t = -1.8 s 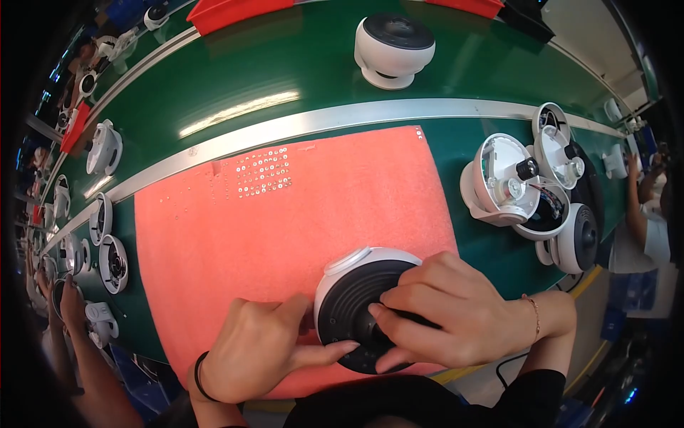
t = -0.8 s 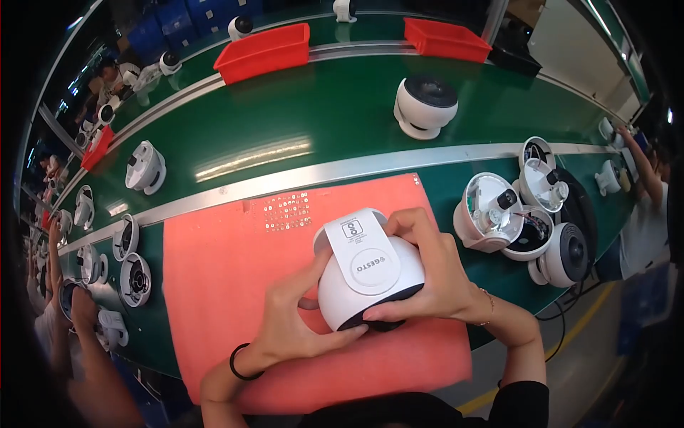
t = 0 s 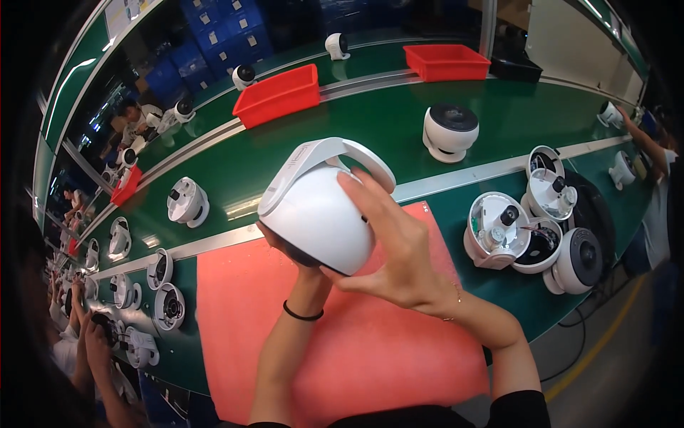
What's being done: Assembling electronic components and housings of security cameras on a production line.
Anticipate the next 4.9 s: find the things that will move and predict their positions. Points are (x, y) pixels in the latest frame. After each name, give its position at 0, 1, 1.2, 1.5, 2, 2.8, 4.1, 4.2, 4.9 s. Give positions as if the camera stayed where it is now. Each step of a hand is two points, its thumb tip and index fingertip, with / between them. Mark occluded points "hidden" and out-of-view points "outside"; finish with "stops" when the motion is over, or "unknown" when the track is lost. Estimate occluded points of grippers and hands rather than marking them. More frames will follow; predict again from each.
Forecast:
white dome camera with black face: (321, 211) (334, 154) (342, 155) (369, 156) stops
white dome camera with black face: (497, 230) (497, 230) (497, 230) (497, 230) (489, 223) (372, 379) (364, 376) (354, 369) (352, 369)
left hand: (272, 217)/(308, 182) (291, 168)/(309, 172) (319, 172)/(315, 179) (456, 231)/(438, 209) (508, 248)/(463, 209) (349, 365)/(384, 344) (351, 413)/(301, 400) (349, 414)/(300, 399) (345, 410)/(302, 395)
right hand: (337, 264)/(352, 175) (345, 146)/(344, 150) (352, 154)/(371, 160) (452, 247)/(467, 193) (527, 292)/(517, 274) (445, 418)/(444, 374) (399, 395)/(408, 363) (373, 422)/(369, 381) outside/(358, 408)

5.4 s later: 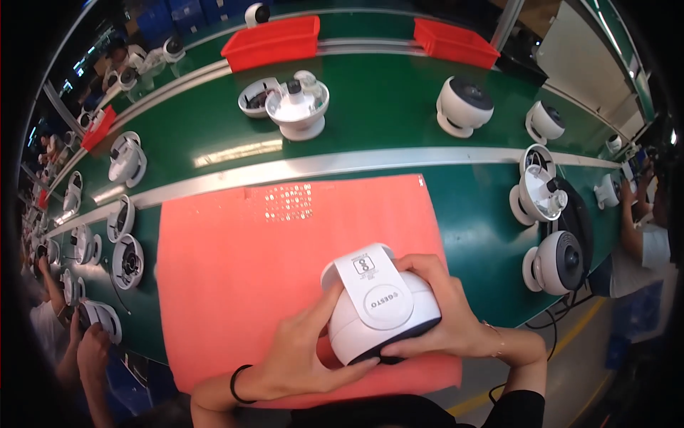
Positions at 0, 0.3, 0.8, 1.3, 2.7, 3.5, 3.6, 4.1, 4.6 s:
white dome camera with black face: (379, 306) (367, 251) (352, 130) (431, 103) (462, 111) stops
white dome camera with black face: (297, 107) (297, 107) (297, 107) (347, 99) (327, 225) (361, 323) (362, 325) (349, 326) (347, 323)
left hand: (373, 364)/(348, 278) (337, 294)/(317, 201) (277, 124)/(314, 105) (352, 107)/(336, 111) (319, 159)/(330, 177) (356, 396)/(343, 341) (367, 400)/(350, 344) (352, 373)/(319, 345) (338, 365)/(291, 358)
right hand: (388, 357)/(397, 268) (371, 302)/(396, 184) (350, 200)/(405, 112) (446, 98)/(437, 107) (455, 297)/(464, 298) (452, 346)/(439, 320) (446, 356)/(428, 319) (400, 334)/(384, 295) (380, 290)/(398, 285)

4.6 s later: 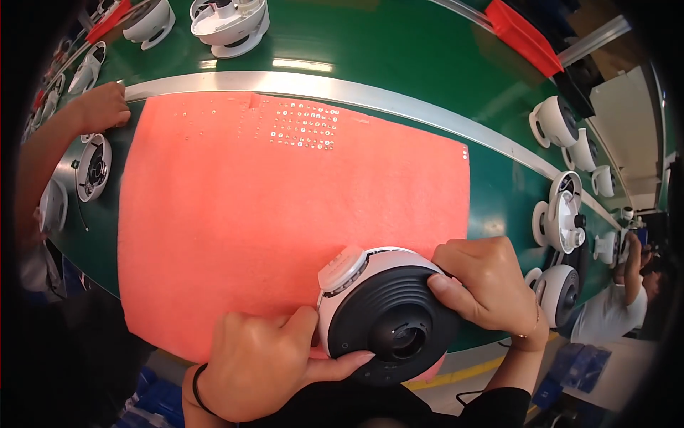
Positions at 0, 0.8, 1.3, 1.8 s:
white dome camera with black face: (387, 315) (376, 317) (397, 293) (416, 94)
left hand: (354, 357)/(297, 343) (348, 349)/(283, 332) (372, 351)/(346, 243) (284, 58)/(346, 56)
right hand: (435, 282)/(448, 277) (412, 349)/(401, 308) (406, 323)/(436, 231) (381, 200)/(500, 83)

